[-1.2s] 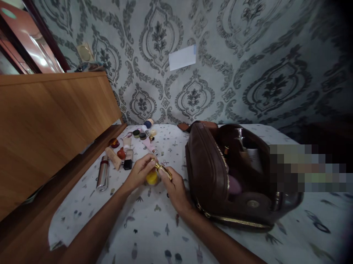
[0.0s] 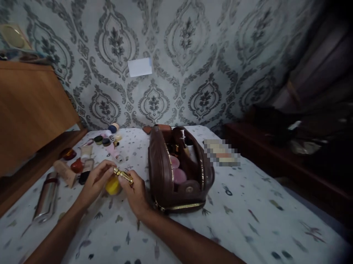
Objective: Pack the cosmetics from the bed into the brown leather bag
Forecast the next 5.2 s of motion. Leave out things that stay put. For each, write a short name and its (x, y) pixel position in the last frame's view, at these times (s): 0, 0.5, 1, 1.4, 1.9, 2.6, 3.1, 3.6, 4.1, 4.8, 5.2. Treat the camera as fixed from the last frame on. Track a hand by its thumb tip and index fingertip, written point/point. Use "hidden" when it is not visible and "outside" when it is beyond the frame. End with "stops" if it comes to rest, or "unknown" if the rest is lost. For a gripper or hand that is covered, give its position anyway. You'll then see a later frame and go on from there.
left hand: (117, 168)/(117, 168) (112, 164)/(116, 165) (112, 162)/(110, 170) (113, 165)/(114, 168) (113, 167)/(116, 167) (114, 166)/(117, 166) (113, 165)/(117, 165) (114, 166)/(116, 167) (114, 168)/(117, 165) (115, 169)/(116, 169) (116, 170)/(117, 171)
right hand: (121, 176)/(123, 182) (120, 176)/(121, 180) (120, 177)/(121, 180) (120, 176)/(120, 180) (120, 176)/(121, 180) (120, 175)/(120, 180) (121, 175)/(122, 183) (121, 174)/(122, 182) (121, 174)/(122, 182) (122, 174)/(124, 184) (126, 170)/(128, 183)

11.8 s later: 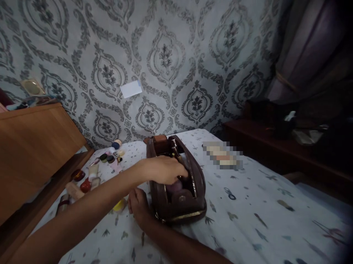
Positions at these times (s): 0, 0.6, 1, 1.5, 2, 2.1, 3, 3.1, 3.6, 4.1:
left hand: (176, 178)/(182, 183) (126, 177)/(132, 174) (120, 188)/(126, 186) (114, 190)/(118, 192) (113, 189)/(117, 191) (113, 189)/(117, 190) (107, 175)/(111, 174) (107, 169)/(111, 168) (116, 156)/(117, 153) (116, 152)/(116, 151)
right hand: (129, 185)/(124, 197) (128, 184)/(123, 197) (123, 187)/(127, 200) (121, 187)/(124, 195) (121, 188)/(124, 195) (121, 188)/(124, 195) (121, 189)/(122, 196) (121, 189)/(122, 196) (125, 188)/(124, 199) (125, 187)/(124, 200)

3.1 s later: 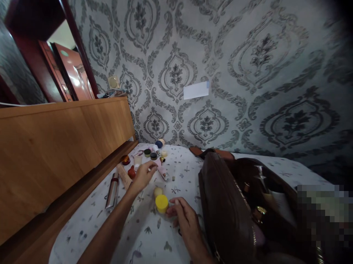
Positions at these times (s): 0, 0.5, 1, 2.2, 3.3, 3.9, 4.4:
white bottle with silver pump: (155, 148) (155, 148) hidden (174, 204) stops
left hand: (155, 167)/(158, 168) (160, 155)/(160, 152) (161, 152)/(160, 150) (166, 200)/(168, 198) (162, 202)/(164, 204) (161, 199)/(159, 205) (166, 207)/(166, 194)
right hand: (174, 199)/(169, 204) (177, 198)/(170, 208) (177, 198)/(170, 209) (186, 194)/(177, 204) (189, 196)/(179, 207) stops

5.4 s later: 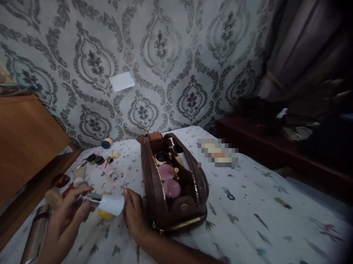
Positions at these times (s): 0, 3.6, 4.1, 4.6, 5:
white bottle with silver pump: (106, 202) (184, 179) (186, 185) stops
left hand: (89, 201)/(90, 188) (182, 172)/(182, 173) (185, 182)/(182, 178) (183, 187)/(183, 181) (183, 189)/(181, 178)

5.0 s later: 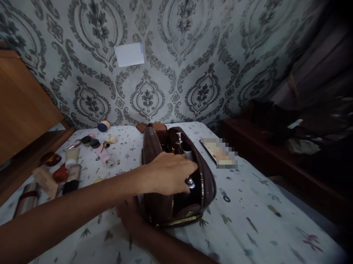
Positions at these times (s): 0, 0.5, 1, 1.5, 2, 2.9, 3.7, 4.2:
white bottle with silver pump: (189, 186) (188, 187) (188, 190) (187, 189) (185, 194) (190, 185) (189, 184) (197, 191)
left hand: (187, 190)/(186, 178) (186, 188)/(186, 182) (180, 182)/(188, 188) (184, 184)/(186, 184) (181, 181)/(188, 187) (186, 186)/(184, 179) (187, 189)/(185, 178) (199, 183)/(197, 188)
right hand: (116, 195)/(111, 198) (108, 196)/(110, 188) unknown

